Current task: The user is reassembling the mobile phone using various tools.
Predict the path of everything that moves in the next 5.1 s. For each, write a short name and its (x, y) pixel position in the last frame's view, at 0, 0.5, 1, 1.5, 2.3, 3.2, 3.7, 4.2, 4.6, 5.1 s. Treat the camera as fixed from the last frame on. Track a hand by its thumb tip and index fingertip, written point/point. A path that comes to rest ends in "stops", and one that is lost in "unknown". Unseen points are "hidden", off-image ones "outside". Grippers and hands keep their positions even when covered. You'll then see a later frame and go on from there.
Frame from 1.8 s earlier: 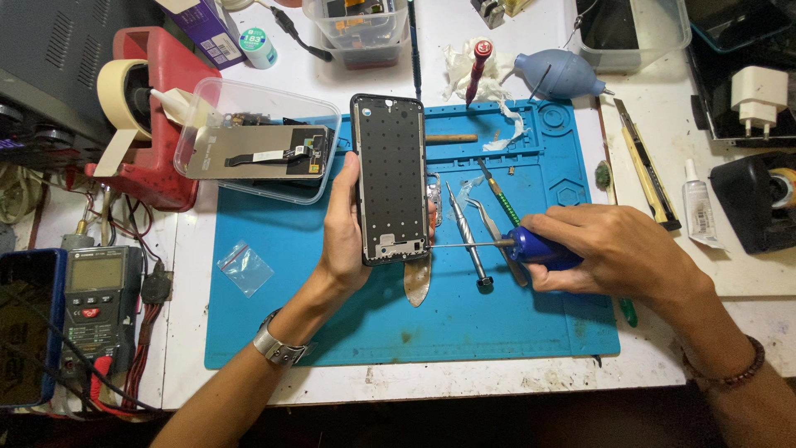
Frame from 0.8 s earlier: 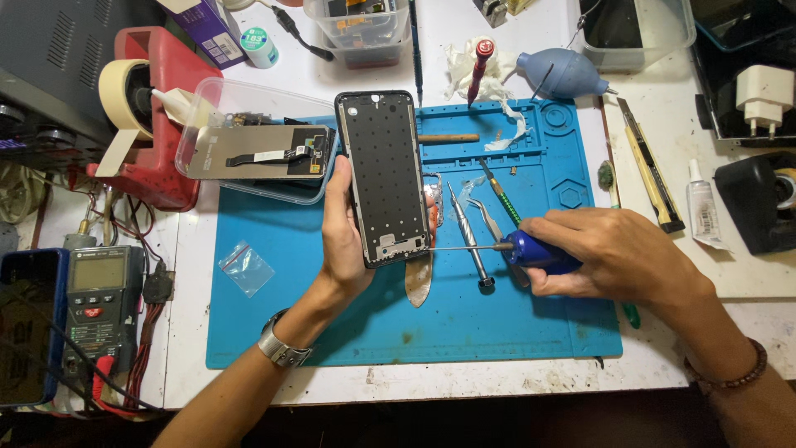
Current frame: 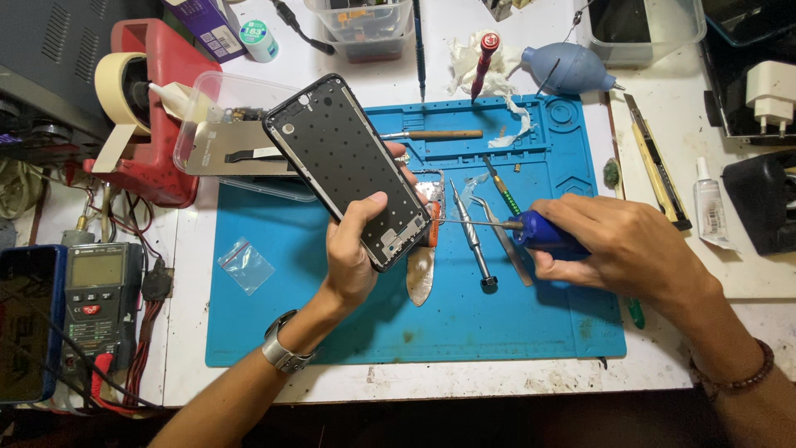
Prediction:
black phone frame: (348, 172) (350, 176) (349, 177) (349, 179) (346, 181) (343, 182) (329, 186) (330, 189) (383, 183) (417, 214)
blue electric rotary tool: (551, 233) (549, 236) (548, 241) (550, 240) (548, 246) (540, 250) (531, 250) (520, 265) (556, 227) (586, 203)
left hand: (383, 202)/(398, 161) (379, 202)/(401, 164) (380, 204)/(402, 164) (380, 207)/(402, 168) (385, 215)/(402, 169) (379, 214)/(395, 170) (361, 212)/(377, 166) (363, 215)/(376, 168) (414, 220)/(436, 184) (389, 181)/(459, 204)
right hand: (534, 265)/(537, 223) (532, 277)/(535, 224) (530, 273)/(537, 227) (532, 274)/(537, 227) (529, 287)/(531, 232) (524, 282)/(525, 236) (516, 279)/(516, 237) (508, 291)/(504, 246) (536, 265)/(537, 210) (563, 240)/(570, 187)

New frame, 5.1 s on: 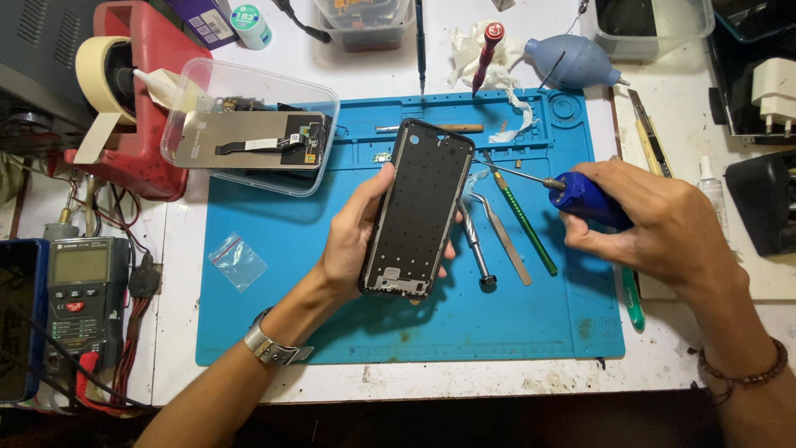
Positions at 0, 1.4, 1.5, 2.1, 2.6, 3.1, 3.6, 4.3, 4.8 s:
black phone frame: (417, 209) (401, 227) (394, 231) (385, 236) (381, 233) (380, 231) stops
blue electric rotary tool: (590, 200) (590, 198) (590, 201) (580, 220) stops
left hand: (389, 175)/(460, 199) (392, 181)/(453, 211) (391, 184)/(449, 159) (401, 184)/(465, 198) (398, 181)/(466, 193) stops
right hand: (565, 238)/(573, 183) (568, 233)/(575, 178) (568, 240)/(573, 182) (561, 255)/(561, 209) (559, 262)/(560, 215) stops

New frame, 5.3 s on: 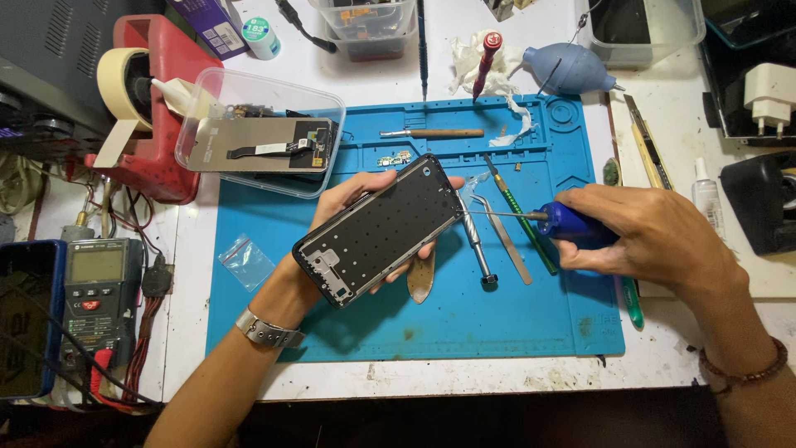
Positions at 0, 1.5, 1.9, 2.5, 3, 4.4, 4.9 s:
black phone frame: (378, 230) (379, 228) (381, 230) (403, 229) (415, 227) (416, 236) (416, 236)
blue electric rotary tool: (578, 227) (575, 231) (569, 237) (576, 225) (571, 224) (575, 232) (611, 203)
left hand: (394, 181)/(465, 190) (394, 177)/(464, 185) (395, 183)/(466, 188) (400, 191)/(456, 167) (420, 197)/(416, 149) (462, 265)/(450, 263) (347, 240)/(338, 257)
right hand: (558, 264)/(557, 210) (558, 268)/(552, 215) (555, 273)/(548, 222) (557, 264)/(553, 206) (554, 251)/(550, 207) (555, 262)/(557, 218) (584, 230)/(592, 188)

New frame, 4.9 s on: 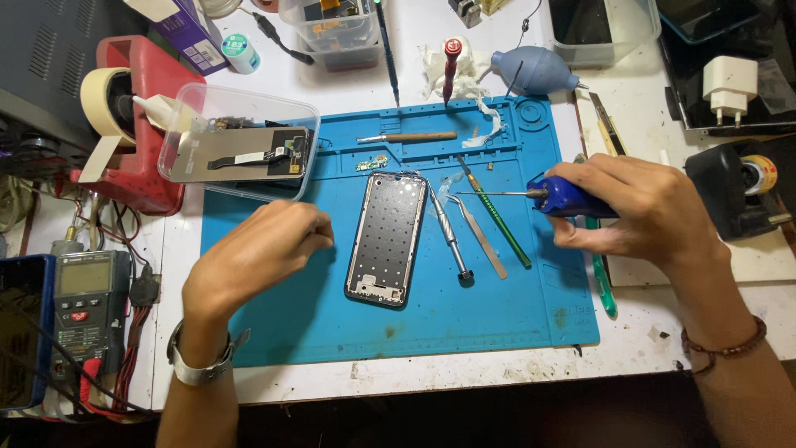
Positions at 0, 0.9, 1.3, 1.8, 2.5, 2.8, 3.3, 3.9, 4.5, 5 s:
blue electric rotary tool: (576, 199) (563, 205) (564, 202) (555, 199) (548, 206) stops
left hand: (324, 246)/(317, 263) (387, 219)/(350, 211) (409, 236)/(371, 225) (389, 218)/(386, 193) (372, 189)/(431, 204) (374, 193)/(435, 202) (377, 195)/(436, 216) (375, 193)/(436, 210) (371, 190)/(435, 208) (368, 191)/(434, 206)
right hand: (552, 226)/(556, 186) (546, 232)/(546, 191) (545, 229)/(549, 189) (535, 232)/(537, 182) (533, 234)/(536, 193) (531, 237)/(534, 192) (532, 236)/(534, 199) (530, 243)/(532, 197) stops

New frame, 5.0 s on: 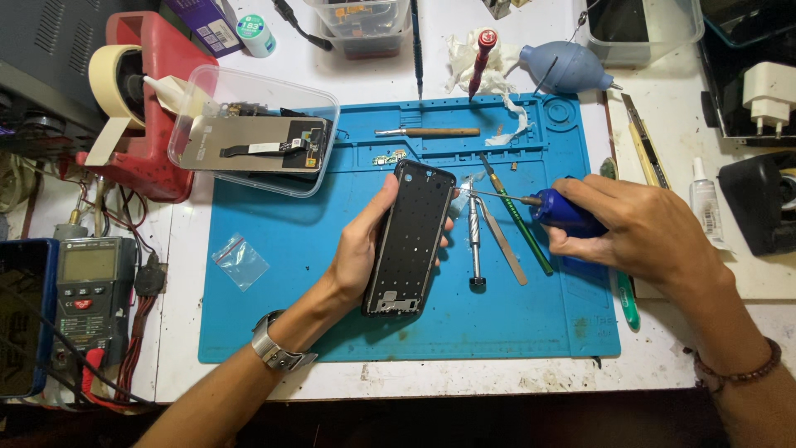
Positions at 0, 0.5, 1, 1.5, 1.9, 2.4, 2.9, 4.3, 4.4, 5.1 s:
black phone frame: (410, 238) (411, 240) (411, 241) (408, 239) (409, 238) (409, 238) (408, 237) (401, 234) stops
blue electric rotary tool: (570, 213) (569, 216) (568, 217) (561, 220) (559, 222) (554, 230) (551, 235) (548, 232) (546, 234) (543, 241)
left hand: (390, 183)/(457, 202) (392, 185)/(454, 207) (396, 189)/(454, 202) (388, 187)/(450, 196) (386, 187)/(449, 192) (385, 185)/(448, 190) (382, 184)/(447, 190) (370, 178)/(441, 180) (372, 179)/(442, 191) (363, 176)/(437, 185)
right hand: (549, 250)/(554, 199) (550, 247)/(554, 204) (550, 248)/(554, 205) (544, 253)/(547, 205) (542, 262)/(545, 207) (541, 271)/(542, 218) (539, 276)/(539, 221) (533, 269)/(536, 220) (532, 273)/(535, 221) (533, 277)/(534, 227)

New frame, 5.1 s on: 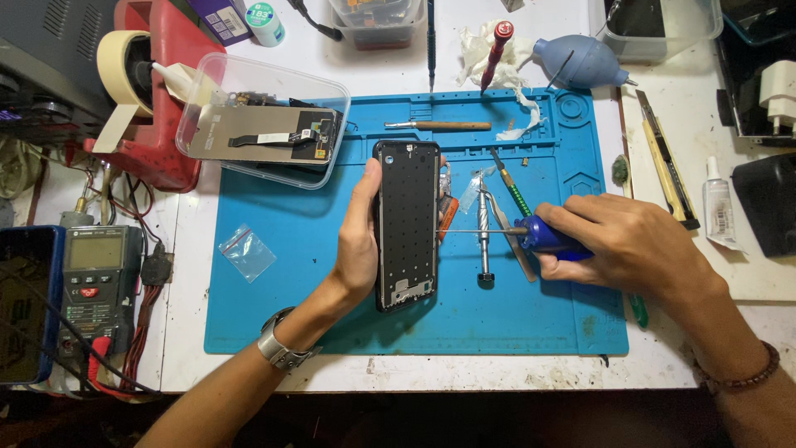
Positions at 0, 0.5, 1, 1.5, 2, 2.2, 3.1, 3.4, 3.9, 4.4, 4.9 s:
black phone frame: (407, 224) (403, 222) (402, 221) (399, 218) (396, 216) (396, 214) (452, 279) (456, 170) (351, 147) (370, 155) (388, 162)
blue electric rotary tool: (553, 238) (556, 239) (553, 242) (553, 245) (554, 249) (553, 247) (543, 199) (589, 182) (543, 222) (535, 228) (534, 237)
left hand: (375, 169)/(449, 179) (366, 161)/(444, 164) (364, 165)/(440, 161) (355, 160)/(438, 156) (350, 158)/(430, 148) (353, 158)/(433, 154) (440, 211)/(478, 250) (370, 176)/(440, 158) (335, 144)/(388, 114) (340, 155)/(406, 140) (361, 164)/(424, 161)
right hand: (542, 274)/(545, 224) (544, 280)/(544, 223) (538, 279)/(542, 228) (540, 285)/(539, 230) (539, 282)/(542, 238) (541, 287)/(540, 233) (505, 233)/(504, 203) (539, 200)/(547, 165) (524, 257)/(521, 222) (520, 266)/(520, 221) (522, 275)/(522, 231)

